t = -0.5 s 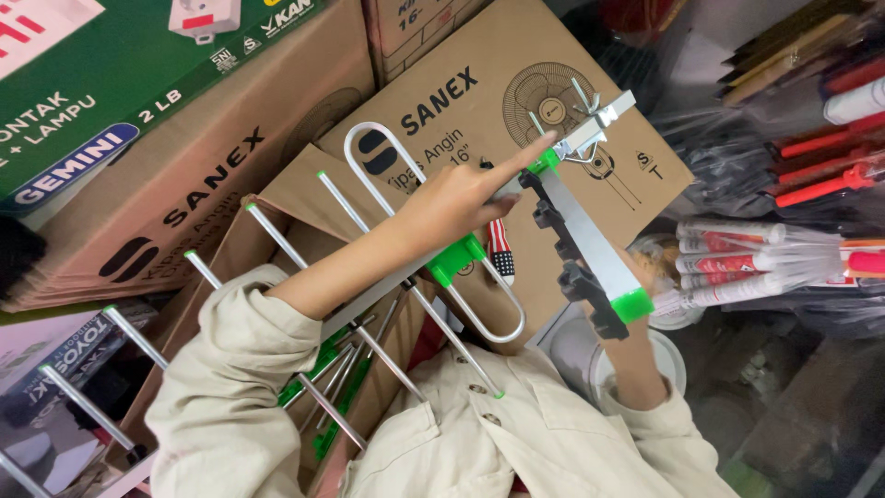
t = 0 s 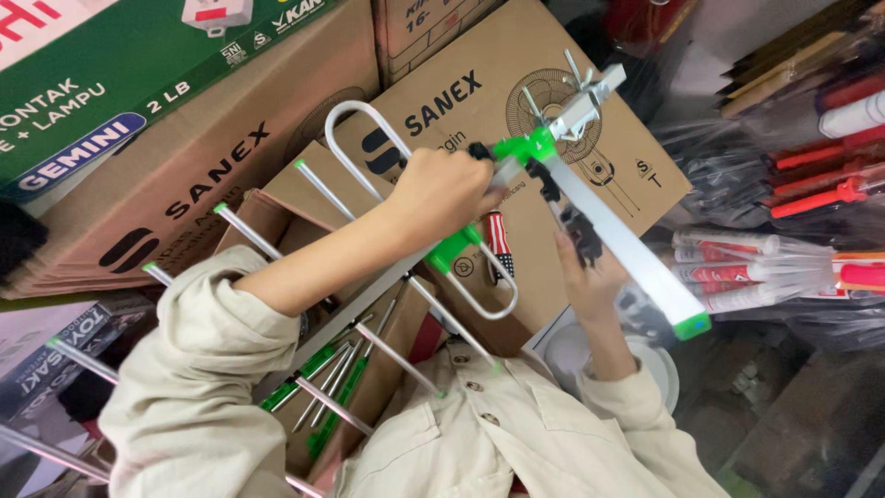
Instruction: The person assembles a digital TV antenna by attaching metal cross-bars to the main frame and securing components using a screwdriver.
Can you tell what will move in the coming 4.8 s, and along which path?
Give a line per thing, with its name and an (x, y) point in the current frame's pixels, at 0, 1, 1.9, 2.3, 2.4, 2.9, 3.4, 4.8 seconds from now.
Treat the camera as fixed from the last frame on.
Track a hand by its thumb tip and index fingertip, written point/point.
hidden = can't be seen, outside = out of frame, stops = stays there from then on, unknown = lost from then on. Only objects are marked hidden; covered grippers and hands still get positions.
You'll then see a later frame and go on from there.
silver TV antenna with green fittings: (350, 310) (375, 311) (372, 315) stops
short metal cross-bar rod: (557, 219) (528, 200) (535, 209) (528, 201) (528, 201) (525, 200) (523, 194) (518, 184)
left hand: (497, 193)/(466, 190) (459, 183)/(456, 179) (464, 184)/(459, 172) (467, 185)/(460, 188) (464, 187)/(459, 189) (461, 188)/(458, 189) (463, 187)/(460, 188) (476, 175)/(453, 177)
right hand: (563, 235)/(575, 226) (521, 206)/(523, 201) (532, 194)/(521, 202) (531, 199)/(522, 201) (533, 194)/(521, 204) (529, 188)/(517, 197) (520, 201)/(522, 197) (532, 191)/(522, 191)

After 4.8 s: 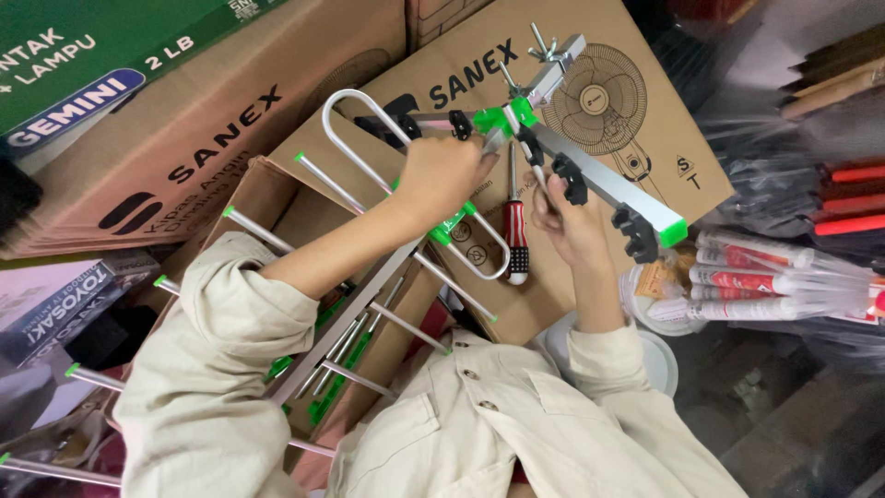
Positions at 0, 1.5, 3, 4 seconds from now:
silver TV antenna with green fittings: (364, 297) (360, 295) (364, 294) (368, 315)
short metal cross-bar rod: (538, 172) (516, 131) (528, 132) (520, 167)
left hand: (495, 158)/(470, 157) (493, 157)/(467, 155) (495, 161)/(470, 161) (488, 176)/(478, 149)
right hand: (552, 182)/(542, 179) (548, 173)/(535, 193) (549, 179)/(531, 187) (572, 208)/(579, 190)

